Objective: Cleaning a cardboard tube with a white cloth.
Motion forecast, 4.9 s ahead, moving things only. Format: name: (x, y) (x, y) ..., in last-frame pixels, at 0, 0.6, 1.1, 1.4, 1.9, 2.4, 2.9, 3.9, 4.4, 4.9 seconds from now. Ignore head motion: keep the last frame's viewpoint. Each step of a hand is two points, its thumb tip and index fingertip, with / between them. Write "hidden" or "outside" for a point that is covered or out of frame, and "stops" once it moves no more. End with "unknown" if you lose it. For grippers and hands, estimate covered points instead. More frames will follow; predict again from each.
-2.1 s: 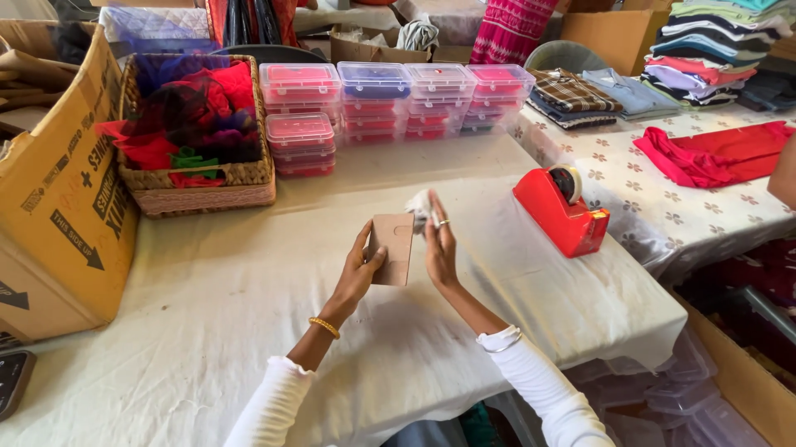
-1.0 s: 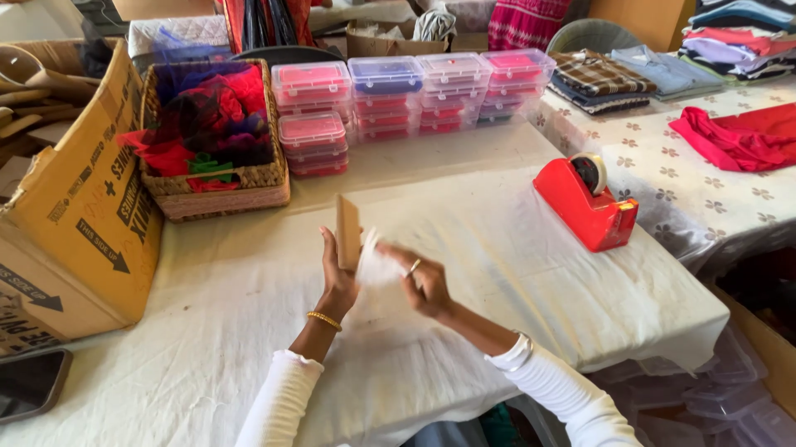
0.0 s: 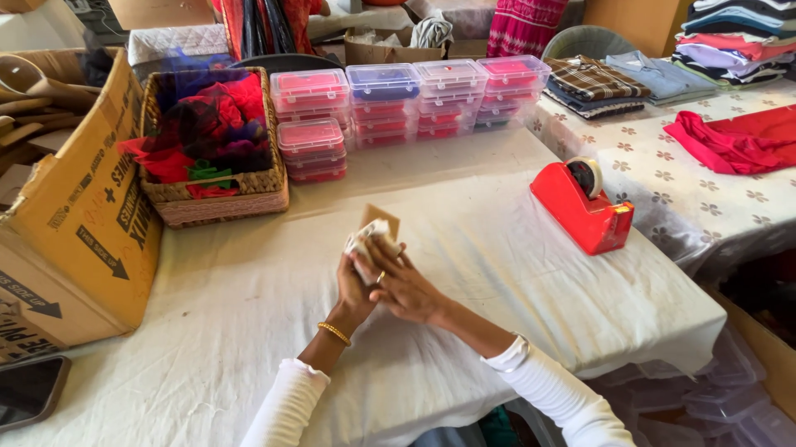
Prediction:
flattened brown cardboard tube: (377, 238) (383, 258) (380, 262) (385, 271) (394, 262) (402, 257) (397, 254) (400, 250) (396, 237) (404, 248)
small white cloth: (371, 241) (391, 223) (387, 231) (378, 244) (400, 223) (410, 229) (406, 230) (419, 242) (409, 223) (409, 221)
left hand: (347, 243)/(383, 235) (352, 243)/(388, 236) (354, 249)/(387, 244) (361, 251)/(388, 244) (369, 253)/(396, 246) (413, 270)/(402, 239) (409, 269)/(401, 240) (410, 272)/(408, 247) (407, 264)/(408, 235) (396, 268)/(422, 240)
right hand: (366, 301)/(350, 255) (411, 238)/(402, 208) (394, 257)/(384, 230) (383, 259)/(369, 234) (408, 236)/(403, 210) (417, 233)/(407, 206) (412, 238)/(413, 207) (410, 227)/(412, 229) (432, 218)/(404, 214) (422, 222)/(410, 212)

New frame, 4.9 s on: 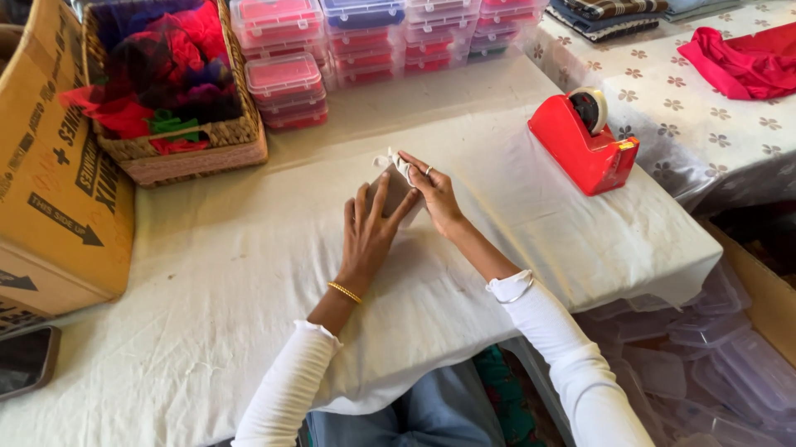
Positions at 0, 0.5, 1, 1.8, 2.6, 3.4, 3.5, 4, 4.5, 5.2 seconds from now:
flattened brown cardboard tube: (394, 196) (356, 177) (384, 211) (371, 194) (391, 221) (367, 206) (366, 194) (376, 221) (387, 210) (386, 203)
small white cloth: (399, 166) (399, 168) (379, 168) (352, 193) (381, 157) (367, 152) (338, 178) (371, 182) (401, 176) (395, 172)
left hand: (387, 218)/(413, 187) (364, 194)/(352, 163) (354, 199)/(383, 187) (332, 205)/(365, 192) (363, 198)/(386, 186) (349, 200)/(362, 183) (337, 205)/(354, 188) (347, 200)/(360, 190) (353, 199)/(385, 194) (396, 223)/(383, 186)
right hand: (413, 166)/(400, 156) (409, 172)/(407, 145) (389, 185)/(379, 153) (370, 227)/(351, 200) (378, 199)/(372, 163) (376, 198)/(372, 165) (363, 232)/(347, 194) (379, 209)/(366, 179) (399, 185)/(393, 167) (409, 176)/(390, 157)

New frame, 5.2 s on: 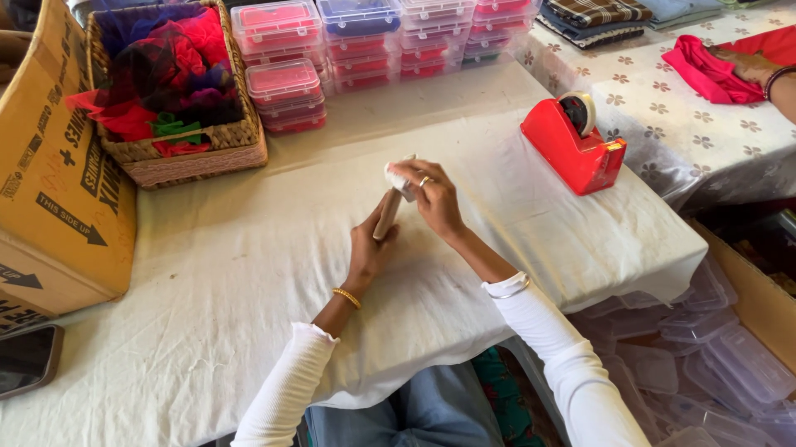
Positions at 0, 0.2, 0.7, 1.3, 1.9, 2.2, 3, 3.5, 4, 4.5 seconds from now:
small white cloth: (399, 178) (361, 223) (367, 220) (377, 207) (377, 209) (379, 205) (371, 210) (368, 211) (366, 216) (369, 218)
left hand: (398, 228)/(387, 191) (384, 225)/(378, 224) (384, 224)/(379, 223) (385, 222)/(381, 227) (384, 226)/(380, 228) (384, 226)/(382, 217) (391, 229)/(368, 207) (390, 232)/(377, 208) (389, 232)/(374, 206) (392, 227)/(349, 185)
right hand: (413, 182)/(395, 163) (381, 225)/(358, 226) (386, 219)/(362, 217) (391, 208)/(373, 197) (392, 209)/(365, 205) (397, 208)/(374, 196) (380, 217)/(362, 210) (375, 222)/(359, 212) (380, 225)/(363, 218) (384, 227)/(366, 220)

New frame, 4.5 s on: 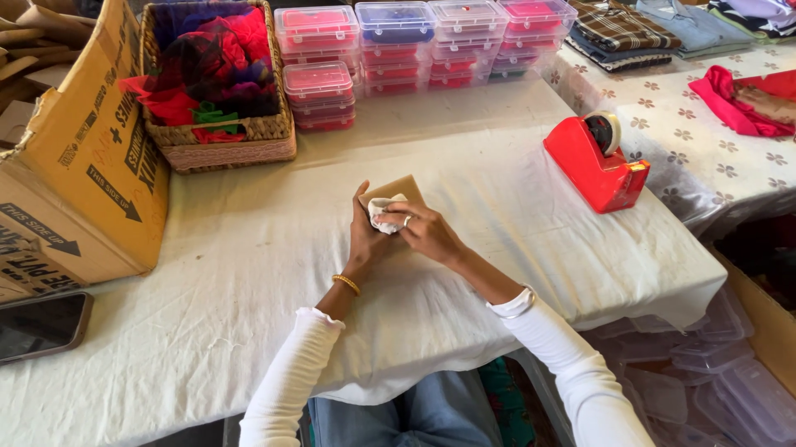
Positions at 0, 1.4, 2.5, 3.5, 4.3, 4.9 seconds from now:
small white cloth: (384, 214) (413, 208) (378, 204) (373, 207) (415, 183) (412, 179)
left hand: (406, 225)/(367, 182) (390, 226)/(386, 191) (377, 214)/(370, 214) (381, 218)/(375, 213) (388, 213)/(385, 204) (389, 208)/(383, 203)
right hand: (398, 224)/(382, 216) (424, 207)/(410, 196) (389, 213)/(372, 209) (385, 216)/(367, 213) (427, 185)/(412, 172) (423, 185)/(405, 173)

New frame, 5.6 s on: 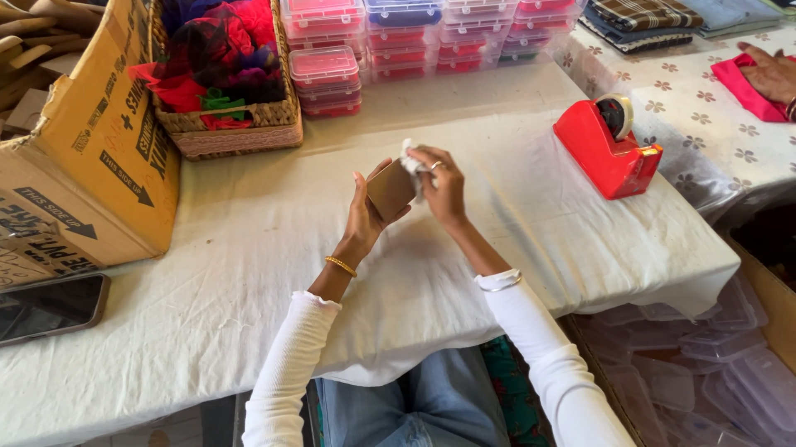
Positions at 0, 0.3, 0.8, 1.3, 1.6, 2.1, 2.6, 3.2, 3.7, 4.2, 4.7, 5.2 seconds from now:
flattened brown cardboard tube: (391, 189) (384, 172) (373, 175) (385, 179) (374, 171) (376, 171) (380, 179) (399, 174) (398, 172) (348, 177) (406, 198) (348, 181)
small white cloth: (413, 165) (378, 193) (404, 173) (412, 172) (377, 200) (389, 196) (393, 185) (398, 183) (421, 169) (383, 193) (431, 165) (378, 183)
left hand: (352, 171)/(388, 160) (342, 172)/(372, 155) (341, 171)/(363, 152) (357, 173)/(376, 155) (342, 175)/(359, 152) (348, 174)/(365, 151) (360, 183)/(378, 173) (379, 187)/(394, 177) (377, 184)/(382, 170) (349, 180)/(351, 179) (399, 197)/(396, 185) (337, 180)/(333, 173)
right hand: (420, 172)/(408, 152) (391, 206)/(375, 190) (411, 185)/(401, 160) (418, 177)/(413, 155) (387, 210)/(373, 197) (393, 206)/(381, 188) (400, 192)/(393, 179) (404, 185)/(399, 170) (422, 170)/(423, 155) (391, 204)/(377, 184) (438, 159)/(441, 133) (387, 196)/(375, 176)

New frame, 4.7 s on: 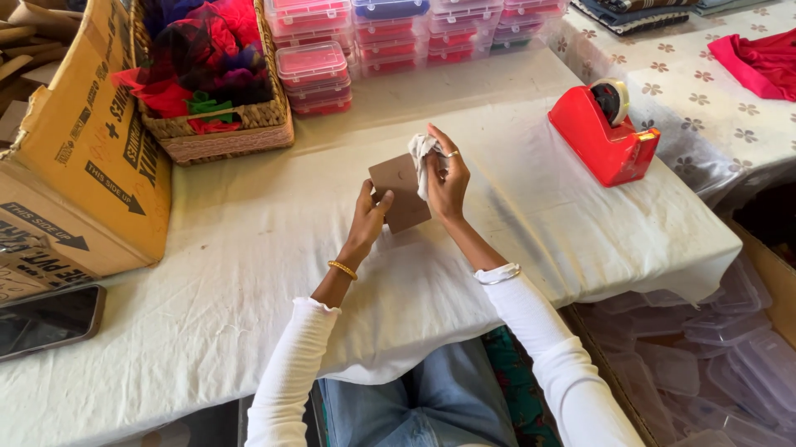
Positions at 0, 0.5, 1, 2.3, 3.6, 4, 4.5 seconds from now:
flattened brown cardboard tube: (399, 192) (341, 177) (371, 182) (346, 183) (336, 181) (360, 193) (309, 177)
small white cloth: (423, 158) (371, 178) (390, 164) (376, 190) (370, 198) (387, 186) (358, 208)
left hand: (393, 191)/(389, 180) (330, 177)/(326, 170) (375, 182)/(359, 173) (346, 180)/(334, 173) (342, 180)/(327, 174) (364, 190)/(349, 179) (319, 174)/(293, 167)
right hand: (429, 152)/(432, 126) (380, 191)/(367, 171) (385, 166)/(385, 140) (375, 177)/(378, 165) (369, 184)/(374, 174) (378, 175)/(383, 164) (352, 203)/(356, 190)

